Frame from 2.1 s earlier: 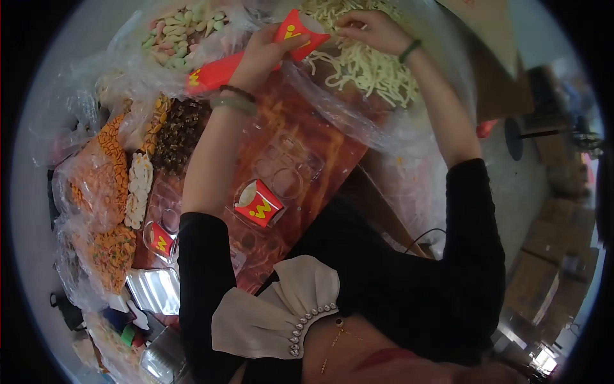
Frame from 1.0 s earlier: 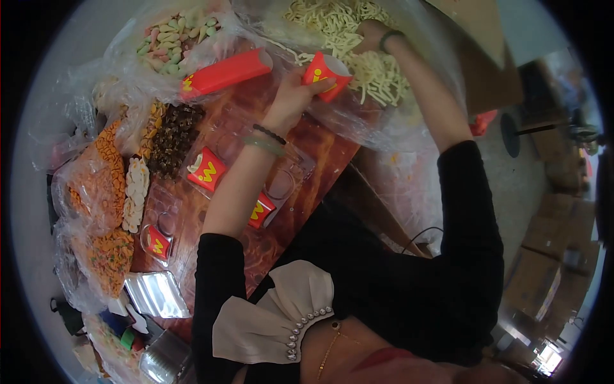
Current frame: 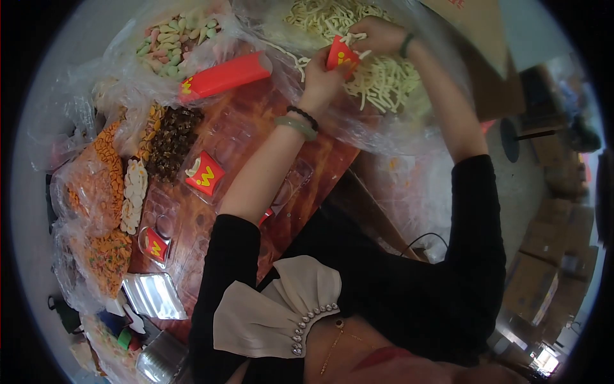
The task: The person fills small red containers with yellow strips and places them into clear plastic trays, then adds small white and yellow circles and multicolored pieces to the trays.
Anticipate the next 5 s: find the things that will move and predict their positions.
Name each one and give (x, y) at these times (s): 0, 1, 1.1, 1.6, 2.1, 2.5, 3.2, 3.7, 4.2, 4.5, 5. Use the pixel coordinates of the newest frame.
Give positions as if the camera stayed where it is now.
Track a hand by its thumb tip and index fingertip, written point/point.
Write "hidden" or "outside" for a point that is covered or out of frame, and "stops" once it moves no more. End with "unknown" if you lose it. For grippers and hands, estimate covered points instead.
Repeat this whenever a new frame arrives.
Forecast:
red fry carton with yellow W: (342, 56) (339, 61) (339, 59) (327, 65) (329, 86) (311, 101) (284, 152) (246, 178) (186, 256) (194, 299) (199, 286)
bunch of pale yellow strips: (352, 40) (339, 43) (338, 41) (332, 45) (338, 58) (309, 80) (278, 148) (234, 163) (205, 229) (196, 255) (187, 286)
left hand: (349, 59)/(340, 47) (344, 65)/(336, 51) (345, 63)/(336, 48) (331, 69)/(327, 54) (332, 91)/(326, 70) (318, 108)/(310, 87) (290, 168)/(275, 140) (257, 189)/(239, 168) (198, 256)/(178, 250) (214, 302)/(174, 318) (219, 290)/(190, 295)
right hand: (354, 49)/(352, 40) (342, 44)/(335, 40) (340, 41)/(334, 38) (350, 48)/(351, 40) (343, 51)/(338, 39) (326, 92)/(318, 82) (281, 147)/(272, 137) (248, 168)/(243, 162) (189, 266)/(183, 259) (187, 302)/(185, 295) (193, 283)/(190, 280)

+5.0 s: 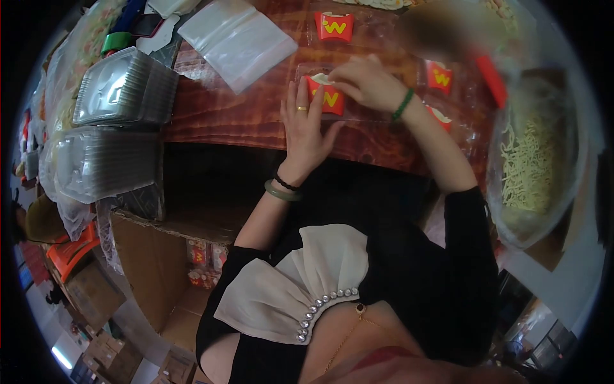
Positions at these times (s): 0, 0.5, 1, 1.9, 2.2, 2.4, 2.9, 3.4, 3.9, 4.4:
handful of miniature fried eggs: hidden hidden hidden hidden hidden outside outside (334, 18) (338, 32) (345, 73)
miniature fried egg: hidden hidden hidden hidden hidden outside outside (361, 15) stops
left hand: (340, 122)/(323, 86) (341, 122)/(326, 87) (340, 120)/(326, 86) (379, 2)/outside outside outside outside (333, 7)/(335, 7) (340, 22)/(348, 22) (352, 66)/(358, 62)
right hand: (339, 86)/(337, 81) (320, 74)/(322, 69) (334, 72)/(328, 68) outside outside outside outside (364, 18)/(364, 14) (364, 16)/(363, 16) (385, 54)/(376, 50)

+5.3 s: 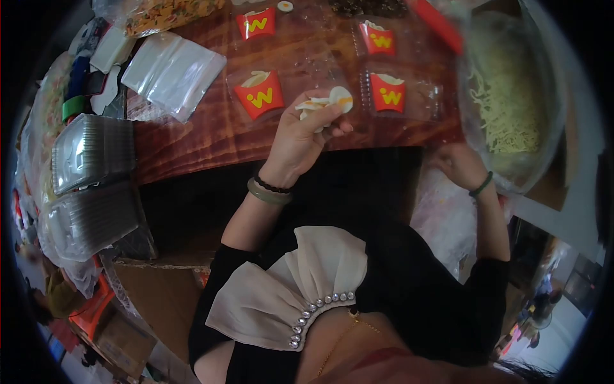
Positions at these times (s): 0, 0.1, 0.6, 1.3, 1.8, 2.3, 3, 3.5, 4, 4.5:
handful of miniature fried eggs: (315, 106) (323, 109) (298, 114) (314, 102) (375, 89) (395, 78) (391, 106) outside hidden hidden
miniature fried egg: (341, 99) (350, 102) (289, 60) stops
miniature fried egg: hidden hidden hidden (319, 88) (399, 30) stops
miniature fried egg: hidden hidden hidden hidden hidden (396, 76) (411, 81) stops
left hand: (333, 107)/(332, 93) (343, 111)/(342, 99) (293, 103)/(305, 96) (311, 89)/(326, 82) (380, 77)/(386, 74) (393, 58)/(409, 65) (397, 91)/(401, 89) outside unknown
right hand: (441, 163)/(444, 160) (414, 134)/(412, 129) (291, 54)/(290, 50) (325, 87)/(322, 82) (402, 26)/(403, 25) (409, 72)/(405, 67) (418, 78)/(419, 74) (418, 53)/(416, 47) (437, 35)/(434, 25) (428, 42)/(424, 29)

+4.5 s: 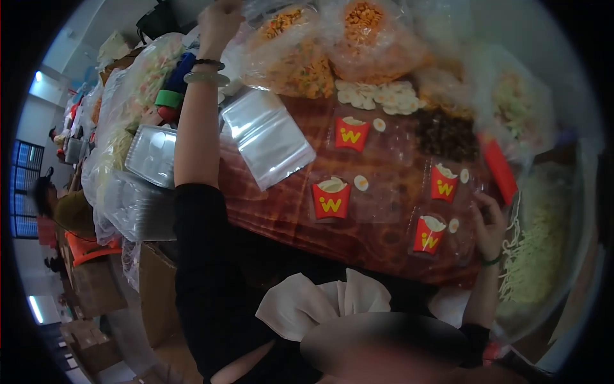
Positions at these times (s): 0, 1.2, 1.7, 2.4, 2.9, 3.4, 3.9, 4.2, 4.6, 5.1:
handful of miniature pizza slices: hidden hidden hidden (276, 30) (336, 187) (335, 189) (341, 195) (327, 162) (329, 140) (341, 148)
miniature pizza slice: hidden hidden hidden hidden hidden hidden (352, 181) (379, 134) (377, 139) hidden
left hand: outside (350, 33)/(348, 31) (350, 24)/(356, 27) (262, 26)/(275, 18) (328, 165)/(345, 165) (335, 168)/(348, 171) (343, 172)/(355, 179) (328, 143)/(340, 148) (329, 123)/(340, 127) (343, 130)/(353, 134)
right hand: (476, 207)/(478, 195) (439, 240)/(440, 231) (386, 223)/(386, 215) (371, 218)/(367, 209) (345, 184)/(346, 171) (351, 181)/(346, 172) (365, 185)/(359, 177) (383, 139)/(385, 134) (378, 140)/(384, 136) (362, 138)/(362, 131)

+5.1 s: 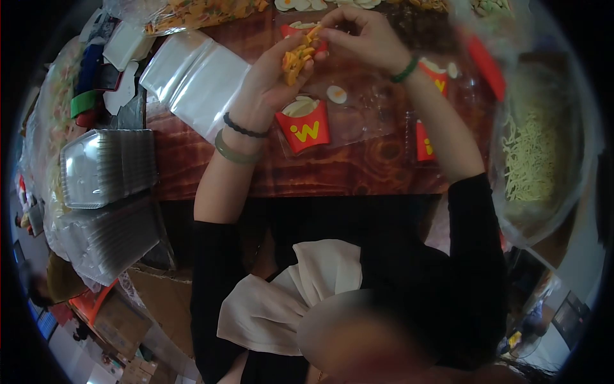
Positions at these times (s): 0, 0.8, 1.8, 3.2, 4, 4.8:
handful of miniature pizza slices: (298, 58) (305, 60) (285, 57) (287, 62) (281, 60) (295, 64)
miniature pizza slice: (315, 32) (322, 37) (339, 36) hidden (344, 35) (344, 35)
left hand: (296, 35)/(310, 36) (307, 34)/(318, 35) (275, 32)/(295, 35) (278, 40)/(301, 39) (272, 41)/(298, 38) (287, 41)/(308, 38)
right hand: (325, 37)/(322, 30) (335, 37)/(326, 23) (341, 35)/(340, 27) (343, 39)/(339, 34) (349, 52)/(354, 46) (324, 41)/(324, 36)

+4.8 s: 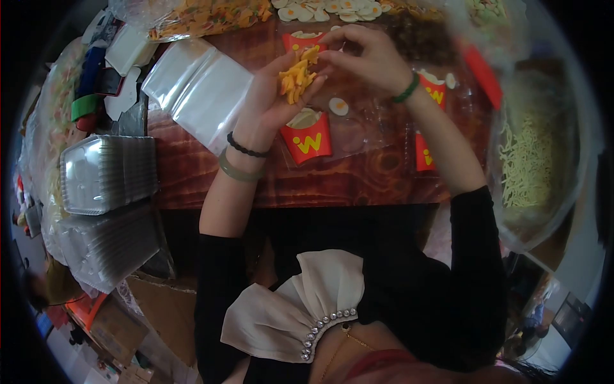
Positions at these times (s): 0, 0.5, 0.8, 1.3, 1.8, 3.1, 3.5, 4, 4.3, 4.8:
handful of miniature pizza slices: (298, 76) (319, 87) (340, 110) (396, 171) (312, 111) (305, 96) (307, 98) (311, 105) (318, 111) (340, 125)
miniature pizza slice: (313, 52) (338, 59) (363, 82) (427, 147) (353, 59) (344, 67) stops
left hand: (291, 53)/(311, 50) (320, 57)/(339, 61) (348, 77)/(361, 83) (415, 145)/(423, 143) (305, 77)/(327, 77) (305, 71)/(324, 67) (305, 73)/(325, 67) (306, 80)/(326, 72) (310, 84)/(336, 76) (342, 90)/(358, 89)
right hand: (328, 54)/(328, 48) (344, 58)/(337, 47) (403, 76)/(395, 74) (461, 185)/(461, 170) (364, 65)/(361, 55) (362, 48)/(362, 43) (361, 48)/(361, 46) (353, 59)/(358, 58) (358, 65)/(360, 58) (369, 109)/(367, 100)

